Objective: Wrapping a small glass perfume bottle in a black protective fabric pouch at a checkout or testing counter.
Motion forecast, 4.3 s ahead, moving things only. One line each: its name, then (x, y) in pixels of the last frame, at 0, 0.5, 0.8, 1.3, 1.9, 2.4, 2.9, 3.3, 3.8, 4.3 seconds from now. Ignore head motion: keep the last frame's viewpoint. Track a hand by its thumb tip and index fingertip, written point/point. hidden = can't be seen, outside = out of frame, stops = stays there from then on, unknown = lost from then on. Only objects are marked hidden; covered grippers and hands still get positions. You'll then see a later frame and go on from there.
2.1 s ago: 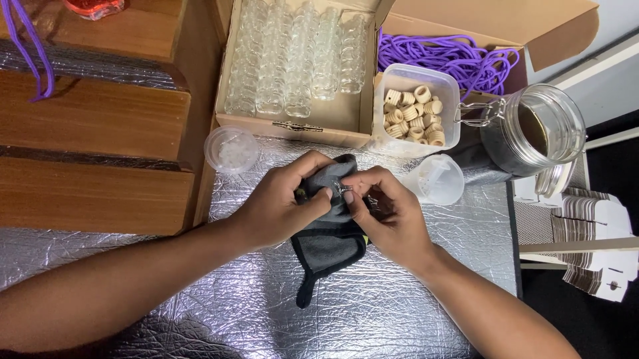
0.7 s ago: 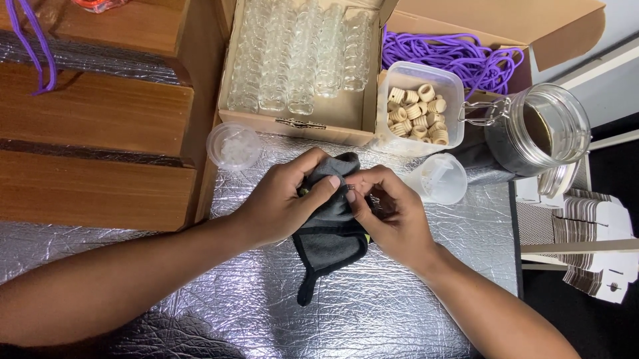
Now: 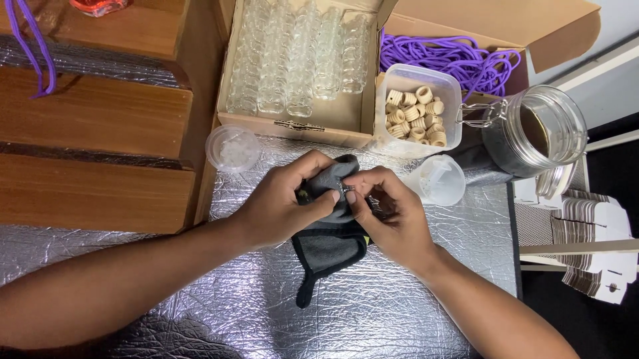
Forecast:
small clear glass bottle: (336, 188) (335, 192) (335, 190) (335, 193) (334, 191) (336, 188) (340, 180) (345, 172) (346, 171) (344, 177)
left hand: (335, 195)/(341, 182) (326, 196)/(341, 185) (329, 188)/(342, 182) (322, 189)/(341, 184) (319, 182)/(338, 179) (325, 176)/(341, 174) (328, 176)/(342, 169) (334, 180)/(339, 180) (333, 184)/(343, 177) (333, 172)/(335, 182)
right hand: (349, 196)/(346, 180) (347, 198)/(344, 183) (347, 197)/(344, 181) (351, 198)/(348, 183) (351, 196)/(349, 180) (354, 196)/(352, 180) (359, 189)/(359, 173) (364, 185)/(364, 170) (365, 185)/(366, 171) (361, 190)/(361, 175)

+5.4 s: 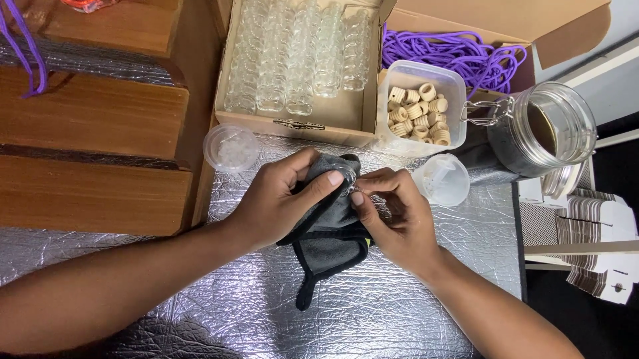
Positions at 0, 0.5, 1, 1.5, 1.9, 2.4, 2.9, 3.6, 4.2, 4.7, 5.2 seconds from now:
left hand: (332, 178)/(330, 186) (334, 196)/(342, 173) (329, 181)/(335, 190) (334, 190)/(342, 191) (335, 203)/(342, 189) (330, 193)/(342, 187) (332, 195)/(339, 193) (326, 183)/(337, 187) (331, 182)/(334, 193) (333, 186)/(335, 198) (334, 189)/(333, 193)

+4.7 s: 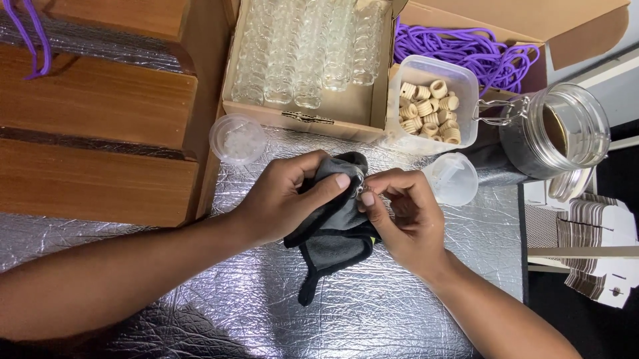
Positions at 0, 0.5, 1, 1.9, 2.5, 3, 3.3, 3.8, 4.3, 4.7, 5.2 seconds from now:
small clear glass bottle: (353, 184) (349, 181) (350, 180) (350, 176) (351, 174) (350, 173) (349, 172) (347, 174) (349, 177) (347, 180) (354, 177)
left hand: (343, 182)/(345, 194) (345, 185)/(342, 189) (342, 191)/(344, 189) (344, 191)/(351, 185) (342, 187)/(348, 182) (340, 187)/(346, 183) (336, 171)/(347, 176) (344, 181)/(346, 183) (342, 188)/(346, 185) (337, 176)/(343, 188) (336, 171)/(345, 178)
right hand: (367, 196)/(371, 184) (357, 198)/(360, 182) (361, 196)/(363, 179) (367, 195)/(369, 180) (366, 194)/(368, 179) (367, 196)/(373, 177) (367, 194)/(369, 172) (362, 196)/(366, 173) (365, 195)/(369, 178) (364, 196)/(367, 179) (370, 191)/(376, 177)

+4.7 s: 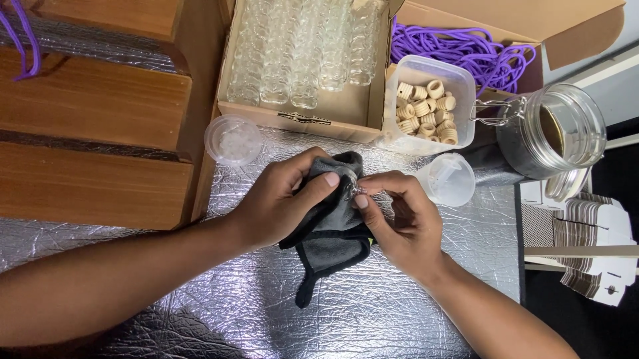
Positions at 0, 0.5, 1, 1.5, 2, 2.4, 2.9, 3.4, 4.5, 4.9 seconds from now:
left hand: (334, 177)/(340, 190) (333, 173)/(342, 179) (340, 180)/(341, 180) (338, 187)/(333, 188) (344, 193)/(339, 189) (342, 200)/(344, 184) (335, 180)/(338, 185) (342, 182)/(345, 186) (341, 184)/(340, 189) (345, 193)/(344, 185)

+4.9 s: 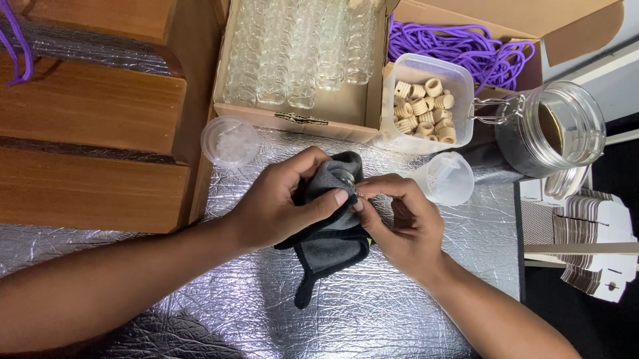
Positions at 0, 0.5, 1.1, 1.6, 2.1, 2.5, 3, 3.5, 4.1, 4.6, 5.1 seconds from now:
small clear glass bottle: (344, 184) (343, 185) (343, 187) (346, 182) (346, 184) (344, 190) (344, 193) (344, 183) (347, 183) (348, 187) (354, 176)
left hand: (342, 194)/(342, 186) (332, 181)/(338, 187) (342, 197)/(342, 191) (332, 190)/(341, 184) (334, 181)/(334, 191) (340, 205)/(337, 191) (335, 189)/(335, 197) (335, 196)/(343, 186) (337, 199)/(339, 188) (330, 179)/(335, 193) (330, 177)/(337, 187)
right hand: (355, 201)/(361, 187) (360, 199)/(365, 188) (355, 204)/(360, 190) (367, 198)/(370, 185) (364, 198)/(368, 185) (360, 204)/(363, 191) (357, 208)/(361, 195) (361, 197)/(365, 186) (365, 198)/(368, 186) (362, 202)/(368, 190) (373, 192)/(381, 180)

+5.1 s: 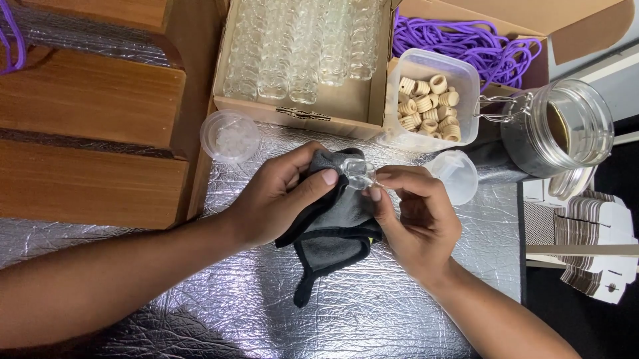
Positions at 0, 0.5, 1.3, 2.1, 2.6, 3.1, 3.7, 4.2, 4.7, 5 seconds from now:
small clear glass bottle: (357, 174) (354, 186) (354, 189) (353, 187) (355, 186) (357, 188) (354, 189) (351, 191) stops
left hand: (333, 174)/(339, 185) (338, 183)/(343, 182) (345, 208)/(347, 187) (336, 197)/(342, 186) (337, 197)/(342, 183) (345, 209)/(347, 184) (346, 209)/(349, 183) (338, 200)/(344, 187) (340, 208)/(346, 188) (341, 204)/(347, 186)
right hand: (376, 190)/(385, 178) (366, 198)/(372, 187) (375, 194)/(376, 185) (376, 193)/(377, 184) (378, 191)/(380, 184) (376, 194)/(378, 190) (368, 201)/(371, 194) (357, 208)/(357, 203) (356, 207)/(356, 202) (353, 209)/(353, 206)

